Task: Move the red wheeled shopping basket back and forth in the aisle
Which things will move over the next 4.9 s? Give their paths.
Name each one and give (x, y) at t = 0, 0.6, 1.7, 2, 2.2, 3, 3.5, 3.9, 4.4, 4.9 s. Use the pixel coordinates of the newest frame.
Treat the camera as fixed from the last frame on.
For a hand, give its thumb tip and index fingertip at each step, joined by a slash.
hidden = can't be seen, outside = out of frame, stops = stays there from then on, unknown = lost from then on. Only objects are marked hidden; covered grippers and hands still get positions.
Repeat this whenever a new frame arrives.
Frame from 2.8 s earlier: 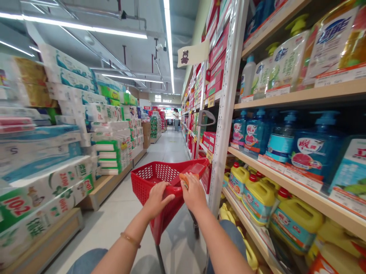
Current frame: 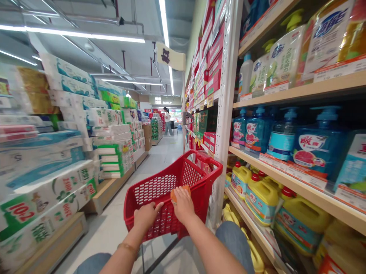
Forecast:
red wheeled shopping basket: (173, 196) (171, 193) (179, 190) (178, 190) (178, 189) (173, 190) (171, 188) (168, 189) (165, 193) (158, 195)
small orange cloth: (179, 193) (172, 196) (185, 205) (186, 208) (190, 205) (182, 209) (185, 209) (188, 208) (192, 208) (192, 204)
left hand: (162, 201)/(156, 210) (156, 208)/(152, 216) (169, 215)/(164, 218) (171, 213)/(167, 218) (170, 213)/(166, 218) (174, 215)/(170, 218) (181, 216)/(176, 222) (183, 215)/(180, 214) (179, 205)/(177, 204) (171, 201)/(168, 201)
right hand: (176, 199)/(175, 188) (167, 202)/(167, 192) (183, 213)/(180, 202) (184, 219)/(182, 205) (190, 218)/(187, 202) (179, 216)/(179, 203) (183, 215)/(183, 203) (186, 214)/(186, 202) (188, 212)/(190, 201) (187, 211)/(189, 199)

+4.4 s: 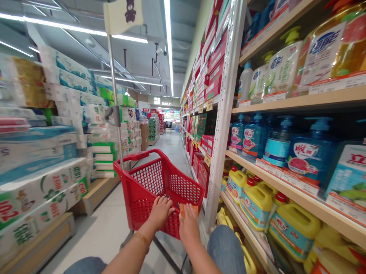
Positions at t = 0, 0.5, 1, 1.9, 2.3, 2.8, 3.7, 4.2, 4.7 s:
red wheeled shopping basket: (160, 194) (154, 196) (151, 198) (155, 200) (160, 200) (161, 202) (166, 199) (165, 197) (160, 192)
small orange cloth: (188, 210) (188, 206) (191, 201) (174, 195) (165, 193) (165, 192) (156, 192) (165, 190) (163, 192)
left hand: (175, 207)/(173, 206) (167, 203)/(164, 203) (161, 199)/(157, 201) (156, 195)/(152, 198) (156, 194)/(157, 192) (142, 194)/(134, 184) (147, 194)/(140, 197) (153, 197)/(145, 200) (152, 201)/(149, 193)
right hand: (183, 214)/(185, 203) (182, 213)/(185, 201) (186, 205)/(188, 196) (170, 199)/(172, 190) (162, 198)/(164, 188) (162, 196)/(164, 186) (153, 196)/(155, 184) (162, 194)/(168, 183) (161, 200)/(161, 186)

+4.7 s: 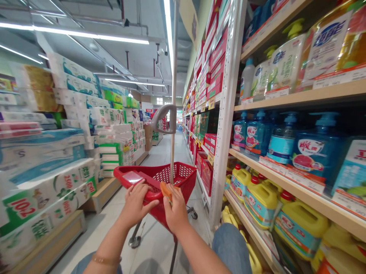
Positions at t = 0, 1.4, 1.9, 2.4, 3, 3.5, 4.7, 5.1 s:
red wheeled shopping basket: (164, 190) (164, 190) (167, 191) (167, 191) (168, 191) (168, 191) (166, 197) (163, 199)
small orange cloth: (166, 190) (171, 181) (167, 181) (168, 180) (171, 178) (174, 180) (190, 185) (191, 185)
left hand: (156, 199)/(154, 192) (159, 191)/(151, 185) (162, 191)/(159, 187) (161, 192)/(158, 188) (162, 195)/(160, 191) (169, 196)/(168, 189) (181, 196)/(178, 190) (174, 196)/(172, 192)
right hand: (165, 197)/(165, 184) (167, 187)/(169, 175) (163, 186)/(164, 176) (165, 182)/(166, 174) (170, 180)/(171, 173) (174, 182)/(173, 175) (186, 187)/(187, 182) (188, 186)/(189, 181)

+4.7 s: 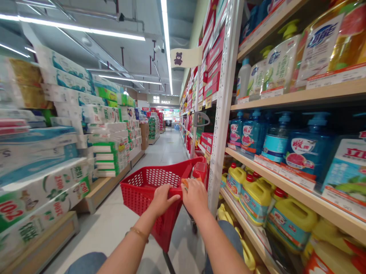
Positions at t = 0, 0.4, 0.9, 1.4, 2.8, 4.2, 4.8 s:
red wheeled shopping basket: (161, 196) (158, 198) (154, 200) (159, 203) (167, 195) (166, 189) (157, 189)
small orange cloth: (185, 184) (187, 184) (186, 183) (185, 184) (154, 205) (169, 208) (163, 210)
left hand: (177, 196)/(173, 190) (169, 195)/(168, 191) (159, 198)/(157, 200) (153, 203)/(151, 206) (147, 215)/(144, 221) (151, 216)/(150, 217) (149, 217)/(148, 218)
right hand: (182, 186)/(183, 181) (184, 186)/(185, 180) (184, 187)/(186, 179) (182, 189)/(183, 181) (150, 214)/(151, 200) (163, 215)/(165, 204) (158, 218)/(160, 206)

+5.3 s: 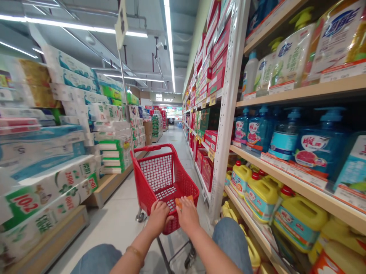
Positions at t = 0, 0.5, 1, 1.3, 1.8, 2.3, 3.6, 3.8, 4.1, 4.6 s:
red wheeled shopping basket: (164, 184) (162, 187) (158, 186) (156, 187) (157, 189) (158, 194) (162, 193) (162, 193) (159, 193) (163, 195)
small orange cloth: (182, 202) (184, 204) (188, 201) (183, 202) (182, 199) (192, 197) (163, 189) (178, 187) (166, 188) (168, 188)
left hand: (172, 215)/(169, 215) (178, 210)/(176, 206) (171, 202)/(169, 195) (170, 204)/(170, 198) (170, 200)/(169, 197) (162, 195)/(160, 194) (156, 192)/(151, 191) (155, 191)/(150, 191) (155, 188)/(150, 189) (161, 190)/(156, 190)
right hand: (178, 207)/(178, 198) (181, 209)/(182, 199) (183, 206)/(184, 197) (180, 211)/(181, 198) (176, 206)/(179, 194) (186, 201)/(190, 191) (161, 194)/(163, 184) (173, 191)/(175, 183) (163, 193)/(164, 183) (166, 193)/(167, 182)

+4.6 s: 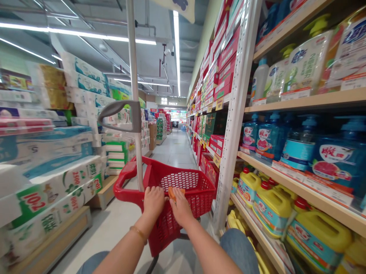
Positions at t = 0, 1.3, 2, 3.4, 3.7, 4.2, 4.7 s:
red wheeled shopping basket: (169, 200) (177, 201) (180, 198) (177, 195) stops
small orange cloth: (174, 193) (182, 189) hidden (184, 195) (181, 196) (186, 192) (186, 188)
left hand: (167, 195)/(162, 194) (158, 202)/(151, 199) (166, 205)/(162, 198) (172, 202)/(174, 190) (176, 198)/(178, 187) (175, 192)/(169, 180) (174, 191)/(165, 178)
right hand: (173, 199)/(173, 187) (182, 193)/(181, 184) unknown

